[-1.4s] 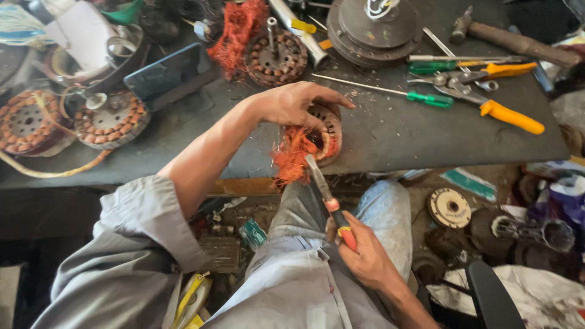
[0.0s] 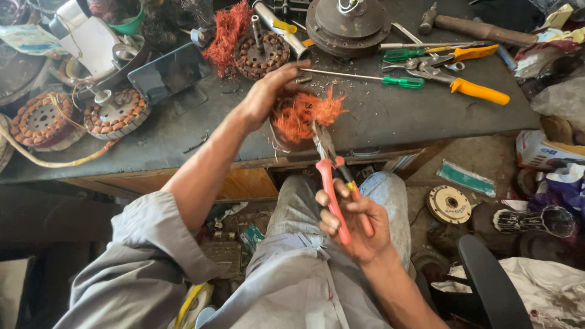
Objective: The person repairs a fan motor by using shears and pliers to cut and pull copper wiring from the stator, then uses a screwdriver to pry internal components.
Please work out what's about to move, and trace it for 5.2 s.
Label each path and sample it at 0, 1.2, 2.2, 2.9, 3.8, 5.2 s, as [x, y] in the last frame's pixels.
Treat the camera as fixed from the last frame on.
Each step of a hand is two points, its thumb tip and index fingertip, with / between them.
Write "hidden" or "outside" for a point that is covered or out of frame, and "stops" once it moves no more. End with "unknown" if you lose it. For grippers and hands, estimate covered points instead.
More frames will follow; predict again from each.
small brown ring-shaped motor stator: [292, 131] [295, 125] [302, 130] [299, 128] [302, 121] [300, 120]
frayed copper winding bundle: [307, 113] [306, 100] [312, 104] [306, 101] [300, 97] [300, 97]
red-handled pliers: [332, 169] [349, 143] [349, 145] [340, 166] [346, 82] [346, 82]
yellow-handled metal shears: [452, 72] [452, 72] [452, 72] [452, 72] [451, 68] [450, 123]
left hand: [293, 71]/[311, 60] [305, 93]/[306, 87] [315, 95]/[307, 85] [313, 124]/[308, 79] [295, 98]/[288, 72] [298, 95]/[292, 72]
right hand: [353, 206]/[348, 197] [375, 172]/[368, 147] [377, 174]/[380, 168] [358, 202]/[344, 194] [470, 102]/[459, 49] [448, 152]/[459, 110]

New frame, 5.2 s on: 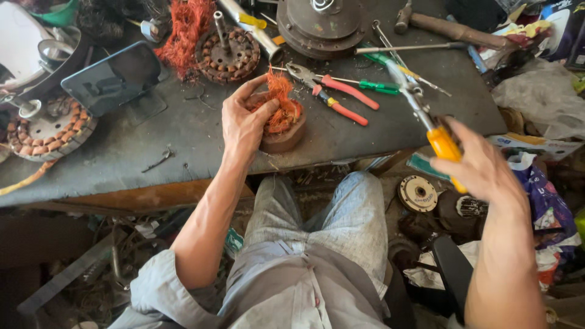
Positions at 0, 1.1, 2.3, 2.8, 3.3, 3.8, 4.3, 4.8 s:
small brown ring-shaped motor stator: [280, 129] [276, 130] [280, 130] [279, 129] [280, 129] [278, 138] stops
frayed copper winding bundle: [279, 103] [279, 103] [281, 105] [281, 105] [283, 105] [286, 116] stops
yellow-handled metal shears: [433, 133] [311, 186] [325, 200] [331, 194] [358, 181] [325, 188] [318, 187] [314, 187]
left hand: [277, 102]/[269, 75] [276, 103]/[267, 75] [280, 102]/[268, 76] [279, 105]/[269, 78] [284, 105]/[275, 73] [286, 116]/[294, 89] stops
right hand: [431, 163]/[442, 118] [318, 230]/[303, 205] [335, 249]/[317, 217] [343, 232]/[326, 217] [375, 215]/[365, 198] [338, 225]/[328, 197] [324, 214]/[322, 186] [316, 206]/[324, 174]

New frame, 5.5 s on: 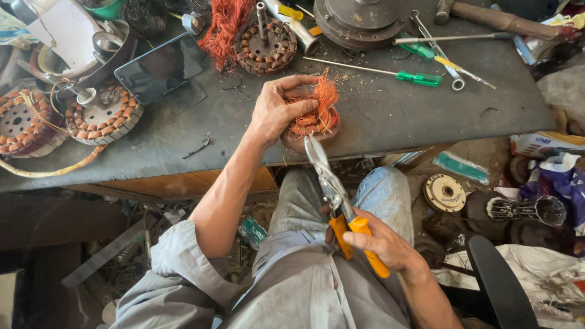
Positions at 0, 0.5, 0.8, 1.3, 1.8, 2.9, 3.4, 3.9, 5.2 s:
small brown ring-shaped motor stator: [310, 130] [311, 126] [313, 124] [311, 124] [312, 124] [312, 124] [314, 124] [313, 125] [314, 119]
frayed copper winding bundle: [318, 106] [317, 101] [317, 100] [316, 101] [317, 101] [316, 102] [316, 97] [312, 99] [313, 93]
yellow-handled metal shears: [339, 201] [343, 197] [346, 198] [347, 197] [354, 189] [400, 97] [416, 92] stops
long green-handled screwdriver: [378, 71] [378, 71] [378, 71] [378, 71] [378, 71] [378, 71] [378, 71] [373, 62] [415, 153]
left hand: [316, 104]/[319, 80] [314, 101]/[311, 77] [314, 99]/[308, 74] [313, 99]/[307, 75] [314, 100]/[309, 76] [319, 102]/[307, 70] [318, 109]/[313, 66] [305, 108]/[302, 69] [307, 98]/[302, 61]
right hand: [349, 238]/[325, 215] [358, 230]/[325, 215] [365, 228]/[321, 218] [376, 226]/[320, 221] [389, 209]/[328, 209] [383, 125]/[401, 80] [331, 123]/[334, 91] [379, 83]/[381, 62] [484, 187]/[482, 178]

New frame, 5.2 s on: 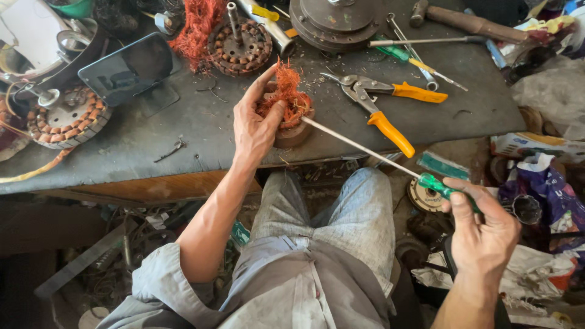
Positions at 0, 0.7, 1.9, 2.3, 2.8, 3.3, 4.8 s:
frayed copper winding bundle: [286, 97] [289, 98] [280, 86] [271, 87] [273, 87] [279, 88] [270, 94]
yellow-handled metal shears: [380, 102] [380, 102] [380, 102] [380, 102] [381, 103] [413, 149] [316, 166]
long green-handled screwdriver: [385, 160] [337, 160] [403, 125] [333, 83] [325, 82] stops
left hand: [280, 102]/[274, 64] [284, 111]/[275, 70] [287, 102]/[288, 54] [277, 97]/[277, 54] [284, 96]/[276, 53] [293, 91]/[279, 59] [286, 97]/[270, 62]
right hand: [454, 194]/[453, 184] [370, 196]/[364, 187] [470, 156]/[456, 146] [371, 100]/[373, 81] [377, 141]/[402, 82] [419, 178]/[426, 131] [356, 202]/[295, 181]

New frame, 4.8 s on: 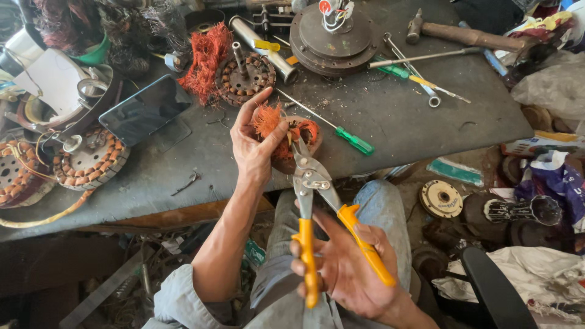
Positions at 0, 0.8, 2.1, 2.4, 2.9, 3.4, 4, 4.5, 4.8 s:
small brown ring-shaped motor stator: [295, 145] [286, 135] [289, 135] [290, 134] [287, 135] [290, 138] [288, 134] stops
frayed copper winding bundle: [271, 123] [263, 127] [264, 123] [265, 118] [257, 122] [253, 121] [245, 114] [254, 99] [257, 98]
yellow-handled metal shears: [321, 203] [323, 186] [317, 204] [322, 201] [328, 202] [321, 197] [344, 221] [348, 209] [329, 181]
left hand: [287, 125]/[269, 92] [248, 121]/[285, 89] [273, 138]/[280, 93] [273, 118]/[282, 99] [264, 118]/[275, 104] [268, 118]/[272, 100] [238, 107]/[245, 91] [254, 81]/[263, 77] [255, 83]/[270, 81]
right hand: [365, 227]/[303, 208] [327, 223]/[338, 168] [320, 239]/[334, 181] [323, 236]/[338, 180] [374, 223]/[314, 203] [325, 229]/[336, 173] [351, 263]/[344, 205] [393, 238]/[331, 211] [361, 203]/[316, 187]

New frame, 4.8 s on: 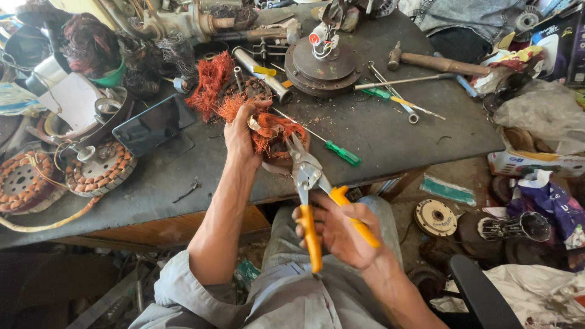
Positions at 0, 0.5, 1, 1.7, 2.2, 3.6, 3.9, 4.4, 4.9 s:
small brown ring-shaped motor stator: [283, 148] [283, 151] [283, 151] [283, 151] [283, 151] [287, 151] [286, 152] [256, 145] [261, 155]
frayed copper winding bundle: [253, 119] [244, 118] [231, 115] [169, 27] hidden hidden hidden hidden hidden
yellow-handled metal shears: [317, 189] [327, 202] [326, 195] [418, 146] [400, 126] stops
left hand: [252, 106]/[264, 104] [236, 102]/[252, 98] [221, 99]/[236, 93] [178, 9]/[177, 16] [243, 85]/[208, 40] [268, 147]/[255, 119] [268, 153]/[252, 122] [239, 142]/[217, 94] [263, 151]/[259, 110]
right hand: [347, 209]/[307, 197] [356, 229]/[312, 202] [350, 218]/[320, 206] [399, 175]/[433, 135] [389, 154]/[419, 105] [272, 282]/[258, 275] [324, 226]/[324, 218] [331, 224]/[331, 216] [321, 226]/[318, 218]

